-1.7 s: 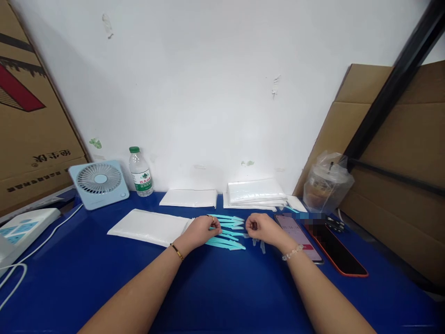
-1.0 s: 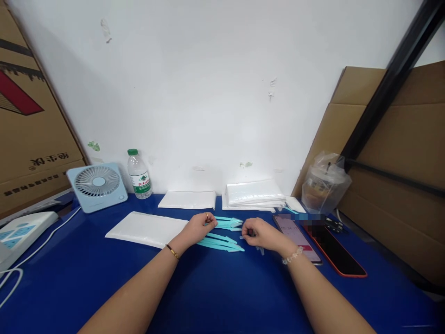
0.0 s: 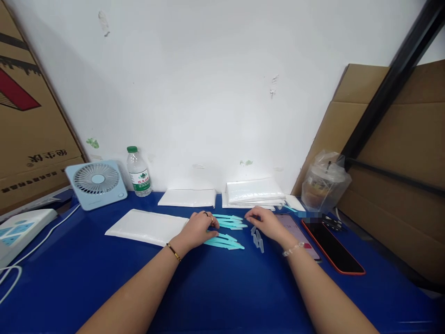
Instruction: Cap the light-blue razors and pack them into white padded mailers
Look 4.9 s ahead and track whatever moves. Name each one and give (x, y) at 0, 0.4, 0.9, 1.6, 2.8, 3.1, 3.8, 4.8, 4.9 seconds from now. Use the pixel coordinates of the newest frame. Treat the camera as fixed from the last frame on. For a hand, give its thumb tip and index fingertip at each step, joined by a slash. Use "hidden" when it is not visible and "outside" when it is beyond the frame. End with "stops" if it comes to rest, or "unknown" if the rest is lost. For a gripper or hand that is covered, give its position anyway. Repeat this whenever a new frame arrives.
left hand: (219, 233)/(218, 231) (218, 230)/(216, 231) (220, 224)/(217, 224) (220, 222)/(218, 223) (219, 222)/(216, 225) (219, 220)/(216, 223) (220, 242)/(219, 242) (224, 222)/(220, 226) (224, 224)/(220, 227)
right hand: (249, 219)/(246, 219) (253, 229)/(254, 229) (248, 214)/(248, 216) (242, 216)/(241, 221) (250, 216)/(248, 214) (247, 214)/(247, 218) (260, 236)/(261, 236) (238, 214)/(237, 216) (240, 215)/(240, 215)

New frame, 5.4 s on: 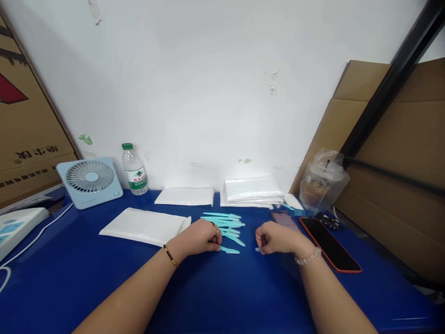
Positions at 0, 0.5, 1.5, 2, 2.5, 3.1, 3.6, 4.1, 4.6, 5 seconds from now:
white padded mailer: (144, 226) (144, 226) (144, 226) (144, 226) (144, 226) (144, 226) (151, 235) (191, 228) (203, 225) (231, 208)
bunch of light-blue razors: (225, 225) (225, 225) (223, 226) (225, 234) (226, 233) (221, 235) (221, 227) (227, 229) (215, 220) hidden
clear plastic razor cap: (259, 249) (246, 215) hidden hidden hidden hidden hidden hidden hidden hidden
left hand: (220, 250)/(219, 250) (222, 228)/(220, 234) (223, 244)/(219, 211) (217, 239)/(219, 234) (220, 238)/(219, 229) (208, 255)/(220, 214) (157, 252)/(171, 223) (192, 243)/(200, 220) (208, 234)/(216, 204) (210, 195)/(212, 171)
right hand: (264, 253)/(264, 251) (249, 211)/(249, 210) (232, 228)/(237, 230) (237, 238)/(232, 234) (228, 244)/(224, 223) (238, 235)/(234, 233) (237, 229)/(235, 229) (240, 222)/(235, 222) (235, 213)/(217, 194) (234, 176)/(234, 174)

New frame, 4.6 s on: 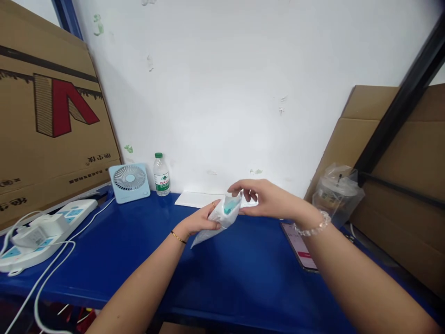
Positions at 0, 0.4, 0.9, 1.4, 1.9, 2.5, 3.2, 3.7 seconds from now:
white padded mailer: (218, 219) (242, 208) (239, 258) (238, 255) (253, 192) (264, 191) stops
white padded mailer: (200, 199) (200, 199) (200, 199) (200, 199) (200, 199) (200, 200) (212, 226) (239, 196)
left hand: (222, 229)/(229, 206) (225, 196)/(227, 177) (228, 292)/(227, 296) (233, 304)/(234, 292) (214, 251)/(209, 228) (217, 258)/(217, 235) (207, 217)/(219, 208) (263, 196)/(252, 186)
right hand: (244, 211)/(231, 195) (244, 182)/(245, 181) (251, 295)/(249, 299) (243, 312)/(248, 305) (281, 183)/(279, 187) (224, 209)/(220, 197) (240, 230)/(236, 226) (255, 221)/(247, 221)

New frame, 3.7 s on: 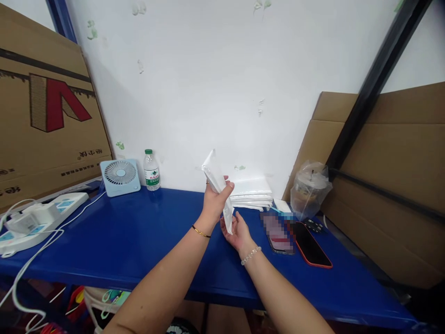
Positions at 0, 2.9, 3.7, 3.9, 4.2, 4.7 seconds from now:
white padded mailer: (218, 187) hidden (162, 205) stops
bunch of light-blue razors: hidden (217, 223) (221, 236) (215, 234) stops
right hand: (234, 211)/(227, 210) (229, 221)/(228, 223) (230, 226)/(227, 219) (234, 222)/(233, 221) (234, 220)/(234, 220) (230, 229)/(231, 227)

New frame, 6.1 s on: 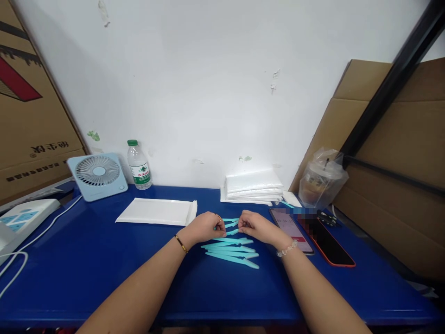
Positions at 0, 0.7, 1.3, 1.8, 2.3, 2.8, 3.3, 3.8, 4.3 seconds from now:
left hand: (225, 234)/(224, 235) (221, 227)/(225, 217) (222, 227)/(222, 230) (228, 237)/(227, 233) (224, 226)/(221, 229) (231, 243)/(229, 238) (227, 236)/(225, 230) (225, 235)/(223, 236) (232, 265)/(231, 257)
right hand: (240, 230)/(241, 231) (248, 223)/(246, 219) (246, 227)/(246, 229) (240, 241)/(242, 237) (246, 225)/(248, 225) (243, 252)/(244, 246) (247, 229)/(249, 229) (247, 240)/(249, 240) (252, 220)/(251, 222)

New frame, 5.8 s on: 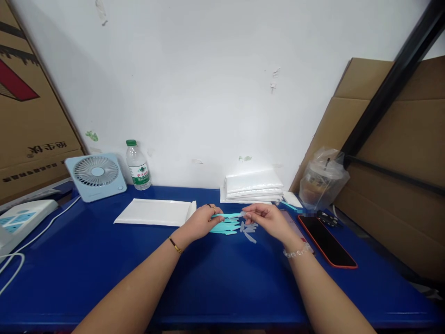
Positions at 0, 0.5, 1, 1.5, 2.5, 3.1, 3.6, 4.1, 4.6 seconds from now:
light-blue razor: (228, 215) (229, 244) stops
light-blue razor: hidden hidden hidden hidden hidden (228, 219) (219, 247) stops
left hand: (225, 217)/(224, 220) (230, 247)/(230, 243) (221, 230)/(220, 231) (220, 224)/(217, 229) (219, 214)/(219, 218) (224, 219)/(224, 223) (221, 227)/(221, 225) (214, 224)/(215, 230) (217, 229)/(217, 234)
right hand: (248, 214)/(243, 211) (248, 231)/(249, 231) (247, 228)/(242, 224) (244, 223)/(243, 224) (244, 208)/(242, 207) (237, 214)/(235, 215) (246, 228)/(243, 227) (248, 231)/(247, 230) (242, 232)/(244, 232)

